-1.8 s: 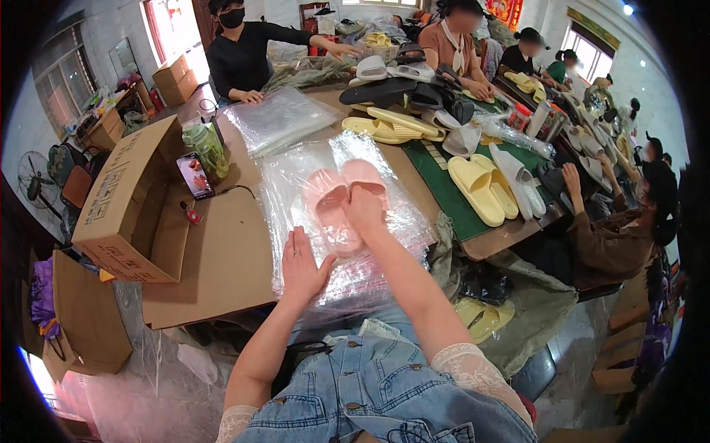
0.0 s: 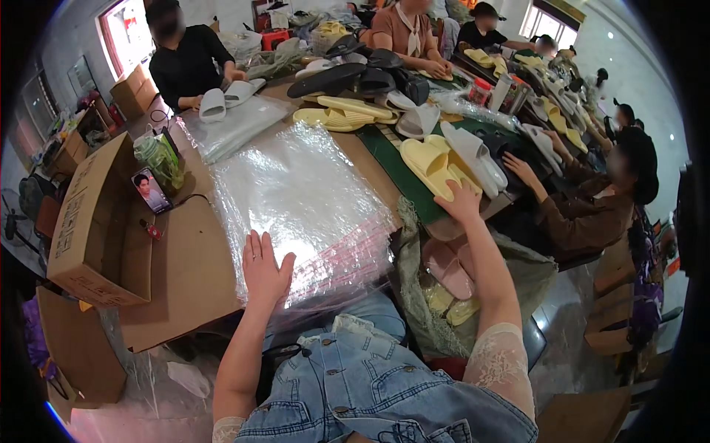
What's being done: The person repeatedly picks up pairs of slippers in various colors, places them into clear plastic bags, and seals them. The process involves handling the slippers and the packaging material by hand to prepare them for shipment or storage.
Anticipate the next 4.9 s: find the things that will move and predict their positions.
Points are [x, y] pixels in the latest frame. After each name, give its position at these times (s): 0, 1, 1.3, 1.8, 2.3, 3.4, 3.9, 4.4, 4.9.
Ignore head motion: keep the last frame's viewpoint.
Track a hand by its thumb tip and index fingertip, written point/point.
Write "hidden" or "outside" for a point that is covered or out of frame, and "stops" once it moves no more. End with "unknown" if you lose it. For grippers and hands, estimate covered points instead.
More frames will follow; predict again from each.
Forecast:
pair of yellow slippers: [439, 167] [403, 180] [402, 165] [297, 237] [335, 203] [391, 241] [343, 263] [307, 223] [301, 207]
clear plastic bag: hidden hidden hidden hidden [291, 205] [291, 220] [296, 217] [301, 212] [297, 208]
left hand: [290, 258]/[263, 235] [291, 258]/[263, 236] [293, 257]/[265, 235] [295, 258]/[279, 234] [293, 258]/[265, 236] [291, 243]/[292, 232] [288, 235]/[292, 218] [301, 250]/[310, 231] [272, 254]/[283, 241]
right hand: [438, 199]/[449, 182] [398, 172]/[414, 174] [406, 153]/[412, 163] [299, 227]/[311, 227] [334, 190]/[346, 194] [403, 234]/[401, 233] [352, 261]/[362, 256] [309, 218]/[319, 217] [294, 196]/[305, 200]

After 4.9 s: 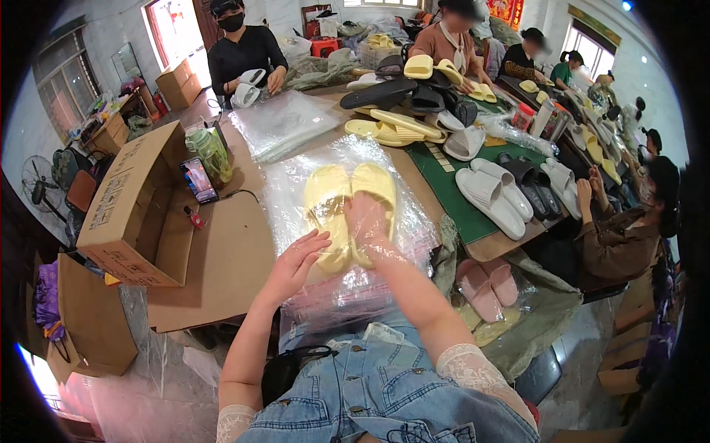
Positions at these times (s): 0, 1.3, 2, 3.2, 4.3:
left hand: [319, 255]/[331, 244] [295, 299]/[315, 267] [310, 246]/[311, 258] [346, 258]/[337, 232] [347, 258]/[337, 233]
right hand: [344, 202]/[354, 207] [416, 262]/[409, 255] [424, 225]/[425, 234] [353, 262]/[356, 234] [384, 247]/[394, 227]

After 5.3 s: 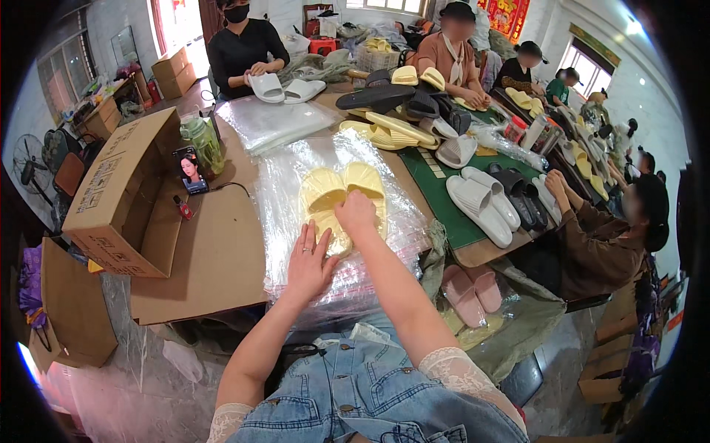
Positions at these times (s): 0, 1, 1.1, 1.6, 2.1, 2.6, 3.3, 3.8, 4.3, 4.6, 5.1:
pair of yellow slippers: [343, 205] [430, 285] [454, 298] [480, 302] [467, 306] stops
pair of light grey slippers: [484, 205] [484, 205] [484, 205] [484, 205] [484, 205] [469, 205] [454, 236] [444, 235] [384, 281] [374, 263] [352, 230]
clear plastic bag: [342, 205] [432, 278] [456, 291] [480, 302] [465, 307] stops
left hand: [336, 258]/[325, 230] [341, 269]/[311, 229] stops
right hand: [338, 201]/[351, 202] [440, 291]/[441, 289] [462, 302]/[461, 300] [478, 323]/[483, 318] [466, 250]/[468, 258] [473, 203]/[478, 195] [457, 228]/[465, 232] [454, 237]/[457, 225] [395, 276]/[399, 269] [369, 254]/[375, 250] [354, 219]/[359, 215]

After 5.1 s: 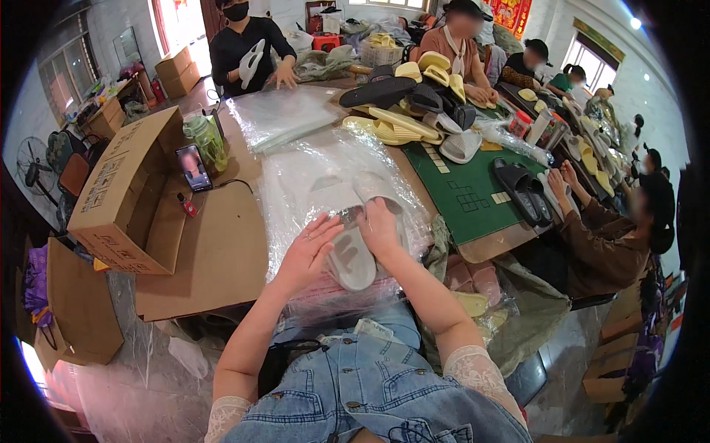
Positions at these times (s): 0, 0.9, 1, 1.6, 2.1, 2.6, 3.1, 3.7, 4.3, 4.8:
pair of light grey slippers: [355, 226] [354, 212] [343, 218] stops
left hand: [333, 246]/[341, 228] [308, 263]/[320, 242] [295, 263]/[298, 235] [285, 255]/[267, 230] [265, 246]/[257, 232] [280, 255]/[264, 238] [259, 247]/[261, 235] [261, 257]/[259, 243] stops
right hand: [357, 215]/[362, 211] [343, 202]/[357, 189] [335, 225]/[345, 202] [408, 196]/[417, 188] [402, 223]/[411, 210] [396, 214]/[399, 211] [402, 166]/[401, 174] [393, 157]/[391, 158] [390, 158]/[388, 157] [466, 172]/[462, 175]

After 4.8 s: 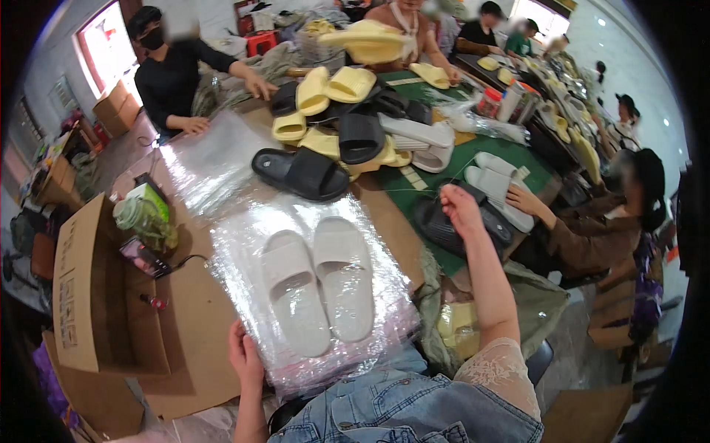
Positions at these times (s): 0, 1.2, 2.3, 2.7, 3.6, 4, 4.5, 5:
left hand: [247, 337]/[238, 322] [243, 336]/[237, 321] [245, 333]/[237, 317] [253, 326]/[232, 310] [268, 364]/[285, 347] [271, 361]/[271, 359] [282, 360]/[278, 359] [279, 351]/[278, 349]
right hand: [447, 186]/[443, 189] [545, 184]/[540, 184] [538, 201]/[535, 203] [468, 198]/[464, 199] [404, 339]/[375, 344] [407, 338]/[402, 332] [410, 330]/[407, 325] [406, 319]/[408, 317]

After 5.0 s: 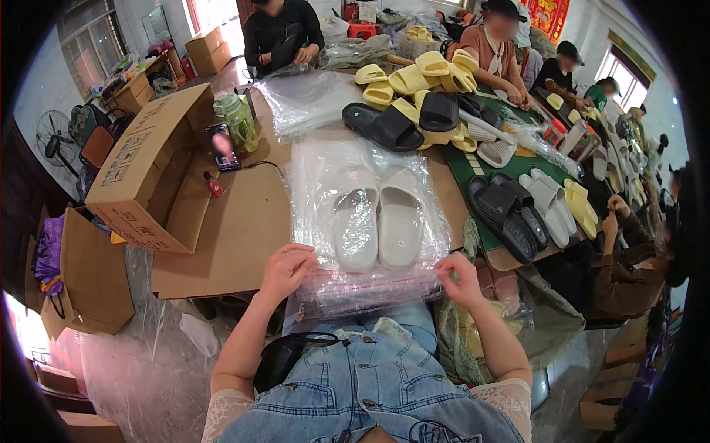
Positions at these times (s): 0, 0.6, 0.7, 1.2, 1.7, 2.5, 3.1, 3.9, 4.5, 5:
pair of light grey slippers: [377, 219] [377, 219] [377, 219] [377, 219] [374, 204] [446, 282] [511, 327] hidden hidden hidden
black slipper: [439, 111] [439, 111] [439, 111] [439, 111] [439, 111] [439, 111] [439, 111] [439, 111] [442, 119] [420, 108]
clear plastic bag: [368, 214] [371, 208] [374, 206] [371, 205] [369, 201] [446, 280] [510, 327] hidden hidden hidden
left hand: [314, 260]/[313, 259] [329, 243]/[326, 258] [329, 243]/[324, 258] [331, 246]/[324, 258] [346, 222]/[332, 197] [347, 230]/[336, 206] [343, 234]/[334, 210] [351, 237]/[339, 214] [353, 246]/[342, 222] [354, 245]/[342, 222]
right hand: [438, 273]/[441, 271] [406, 251]/[410, 230] [361, 277]/[359, 247] [405, 243]/[417, 222] [366, 206]/[391, 201] [454, 289]/[457, 285] [515, 325]/[518, 327] [446, 131]/[450, 123] [432, 121]/[432, 96] [409, 133]/[396, 122]

